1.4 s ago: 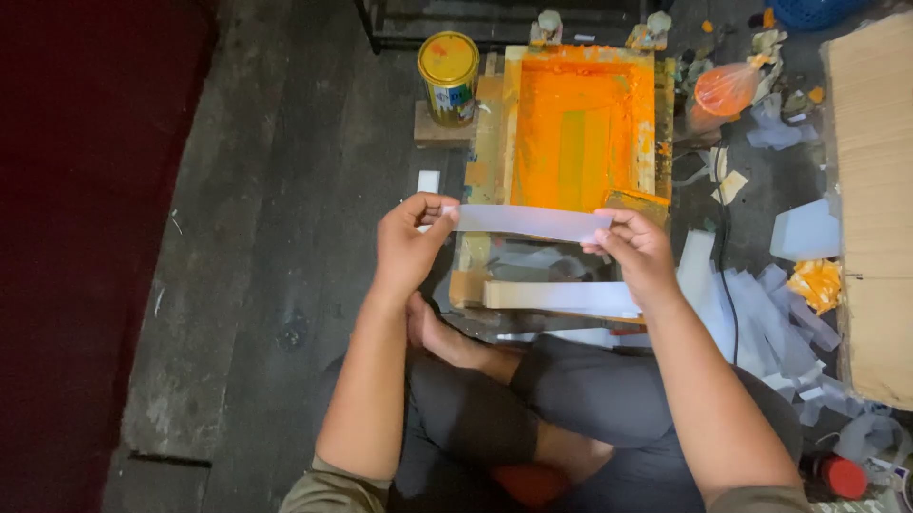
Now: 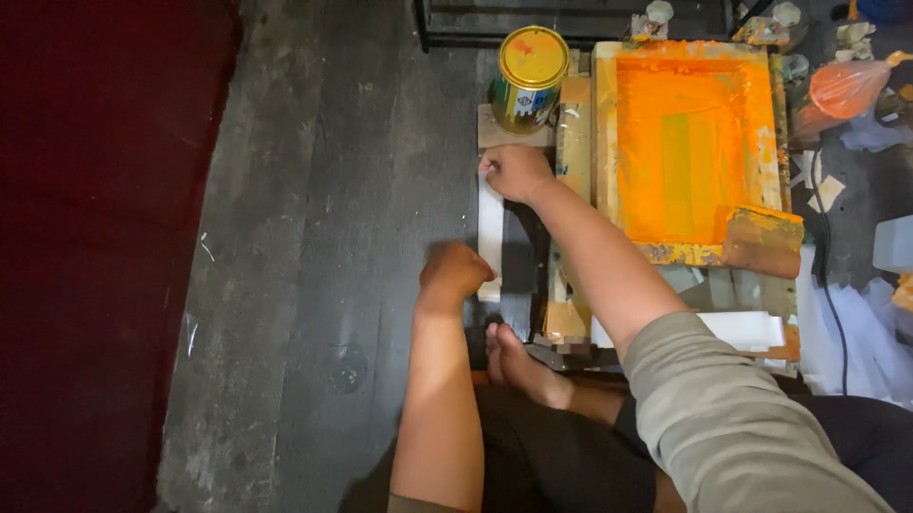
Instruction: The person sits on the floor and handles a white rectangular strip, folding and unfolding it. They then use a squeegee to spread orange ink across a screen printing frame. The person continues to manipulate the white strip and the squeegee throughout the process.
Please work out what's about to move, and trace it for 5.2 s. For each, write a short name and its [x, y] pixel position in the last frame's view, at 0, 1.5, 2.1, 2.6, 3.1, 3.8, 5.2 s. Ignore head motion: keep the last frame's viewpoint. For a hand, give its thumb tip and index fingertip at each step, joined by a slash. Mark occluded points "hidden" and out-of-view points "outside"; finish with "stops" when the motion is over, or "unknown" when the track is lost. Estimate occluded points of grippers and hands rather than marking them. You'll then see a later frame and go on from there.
translucent white strip: [491, 225] [493, 228] [499, 245] stops
stack of white strips: [690, 331] [690, 331] [690, 331] [707, 347] [664, 336] [666, 336] [699, 341]
left hand: [489, 275]/[487, 276] [513, 271]/[478, 254] [517, 260]/[486, 234] [701, 379]/[697, 308] [675, 376]/[668, 322] [647, 356]/[653, 322] [678, 368]/[675, 324]
right hand: [489, 172]/[485, 171] [487, 181]/[476, 170] [660, 338]/[642, 327] [771, 361]/[754, 313] [711, 367]/[694, 318] [714, 360]/[700, 326] [737, 367]/[721, 326]

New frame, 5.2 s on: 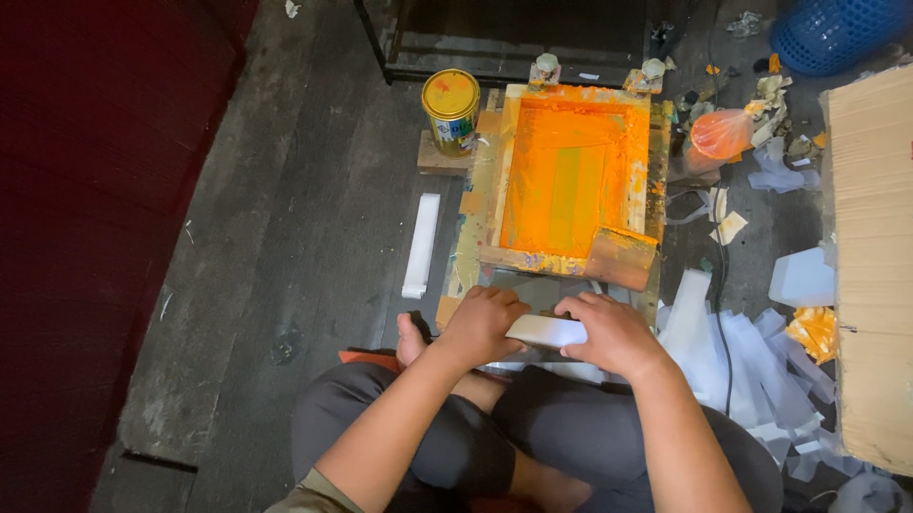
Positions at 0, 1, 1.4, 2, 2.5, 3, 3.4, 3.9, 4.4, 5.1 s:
translucent white strip: hidden hidden [546, 321] [556, 292] [562, 272] [568, 277] [600, 314] [628, 322] [601, 305] [534, 273]
left hand: [521, 350]/[525, 314] [526, 338]/[528, 313] [521, 331]/[527, 303] [500, 281]/[501, 257] [491, 264]/[491, 249] [488, 262]/[489, 252] [521, 284]/[523, 278] [540, 305]/[540, 299] [517, 280]/[517, 284] [457, 242]/[462, 251]
right hand: [567, 353]/[563, 318] [565, 346]/[563, 319] [569, 339]/[563, 309] [578, 308]/[586, 267] [615, 280]/[634, 255] [607, 285]/[592, 259] [550, 307]/[543, 278] [549, 306]/[539, 291] [572, 294]/[562, 280] [592, 282]/[586, 266]

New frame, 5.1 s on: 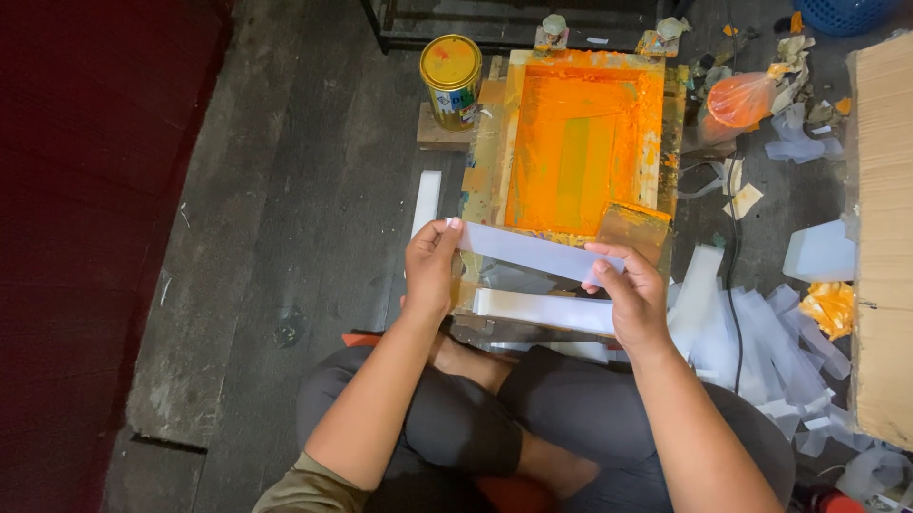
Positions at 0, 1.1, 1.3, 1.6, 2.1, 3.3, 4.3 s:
translucent white strip: [539, 254] [524, 247] [523, 246] [521, 245] [512, 243] [556, 265] [567, 244]
left hand: [458, 222]/[464, 231] [443, 217]/[452, 225] [445, 218]/[451, 224] [443, 215]/[452, 222] [450, 222]/[471, 212] [499, 260]/[494, 260] [470, 241]/[488, 230]
right hand: [600, 262]/[593, 245] [593, 262]/[596, 240] [592, 264]/[593, 245] [596, 258]/[592, 245] [597, 259]/[593, 245] [645, 278]/[637, 259] [663, 252]/[649, 242]

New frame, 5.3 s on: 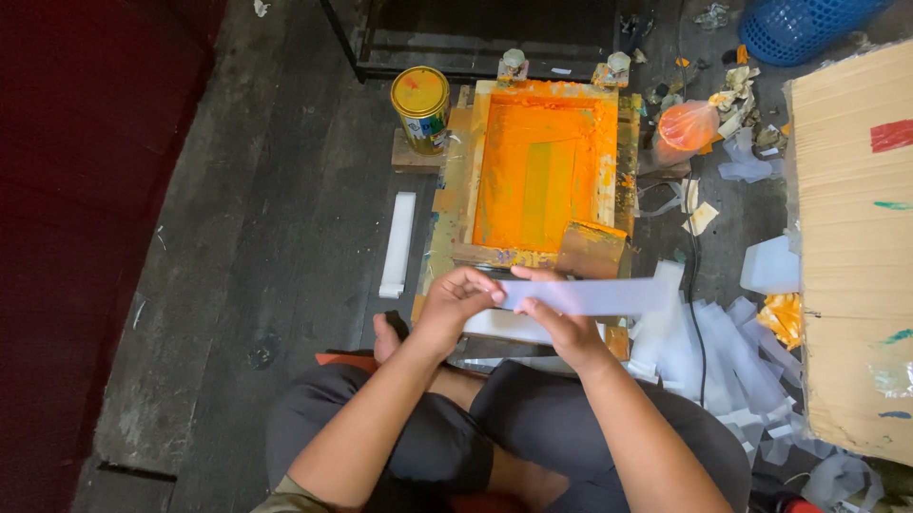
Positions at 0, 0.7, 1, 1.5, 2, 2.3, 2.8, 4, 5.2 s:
translucent white strip: [582, 296] [586, 308] [560, 303] [509, 280] [487, 266] [485, 261] [485, 258] [453, 281] [482, 276]
left hand: [504, 296]/[495, 284] [511, 298]/[501, 286] [487, 279]/[478, 271] [441, 260]/[430, 257] [421, 252]/[406, 245] [419, 251]/[402, 244] [419, 249]/[400, 239] [502, 289]/[505, 267] [484, 280]/[469, 274]
right hand: [523, 305]/[514, 272] [523, 300]/[513, 283] [529, 294]/[521, 276] [538, 288]/[531, 269] [547, 279]/[541, 259] [554, 274]/[546, 255] [560, 270]/[554, 261] [524, 294]/[521, 273] [561, 278]/[557, 264]

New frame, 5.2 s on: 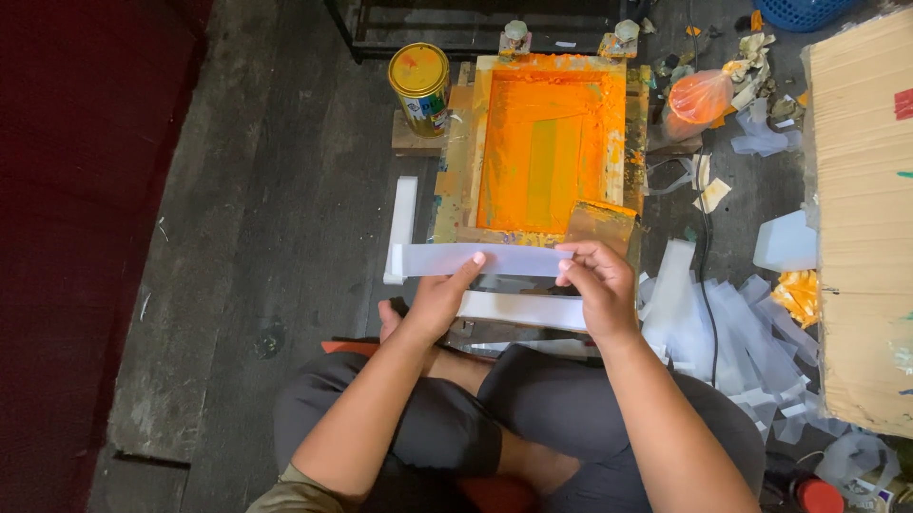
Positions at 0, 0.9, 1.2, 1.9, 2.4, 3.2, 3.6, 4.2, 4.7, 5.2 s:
translucent white strip: [484, 261] [529, 244] [530, 239] [529, 239] [534, 240] [586, 279] [617, 290] [596, 290] [554, 285] [555, 281]
left hand: [485, 265]/[470, 259] [455, 240]/[461, 240] [448, 238]/[448, 230] [438, 254]/[452, 227] [453, 244]/[449, 227] [496, 271]/[499, 252] [514, 303]/[524, 275] [493, 268]/[505, 267] [452, 237]/[473, 256] [452, 241]/[451, 257]
right hand: [565, 260]/[561, 247] [612, 250]/[610, 234] [608, 248]/[605, 237] [616, 251]/[606, 241] [603, 246]/[623, 221] [542, 281]/[535, 247] [528, 293]/[520, 266] [530, 290]/[520, 267] [534, 288]/[525, 261] [538, 283]/[531, 257]

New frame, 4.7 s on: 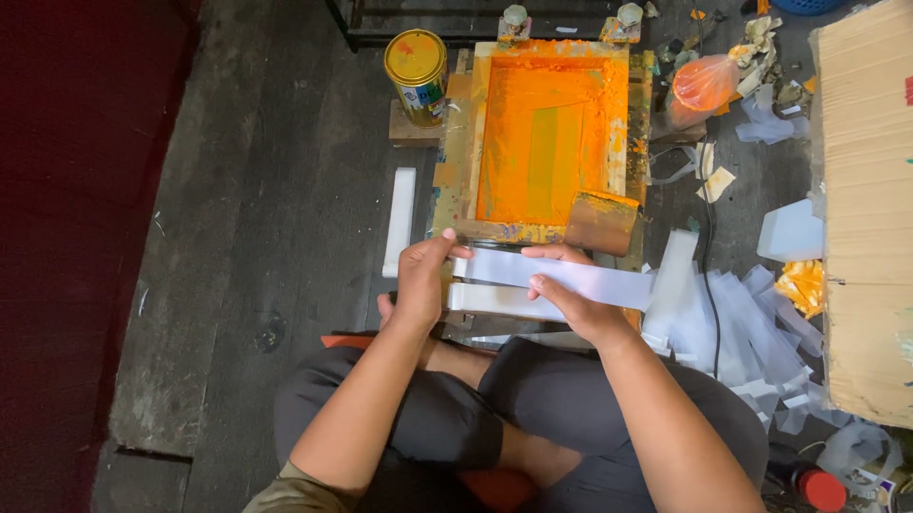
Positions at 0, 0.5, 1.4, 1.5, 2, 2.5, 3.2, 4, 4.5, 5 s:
translucent white strip: [555, 278] [556, 274] [538, 264] [525, 258] [488, 240] [482, 241] [455, 265] [458, 265] [497, 239] [512, 234]
left hand: [450, 230]/[472, 248] [451, 234]/[450, 250] [475, 246]/[474, 238] [460, 240]/[458, 233] [421, 225]/[418, 222] [406, 226]/[419, 212] [514, 281]/[521, 255] [508, 271]/[505, 267] [453, 221]/[451, 242] [434, 223]/[431, 214]
right hand: [534, 281]/[526, 253] [538, 276]/[531, 250] [543, 271]/[537, 243] [542, 273]/[537, 242] [553, 258]/[548, 230] [562, 252]/[550, 237] [531, 276]/[526, 258] [535, 275]/[532, 260] [577, 251]/[574, 237] [592, 244]/[589, 233]

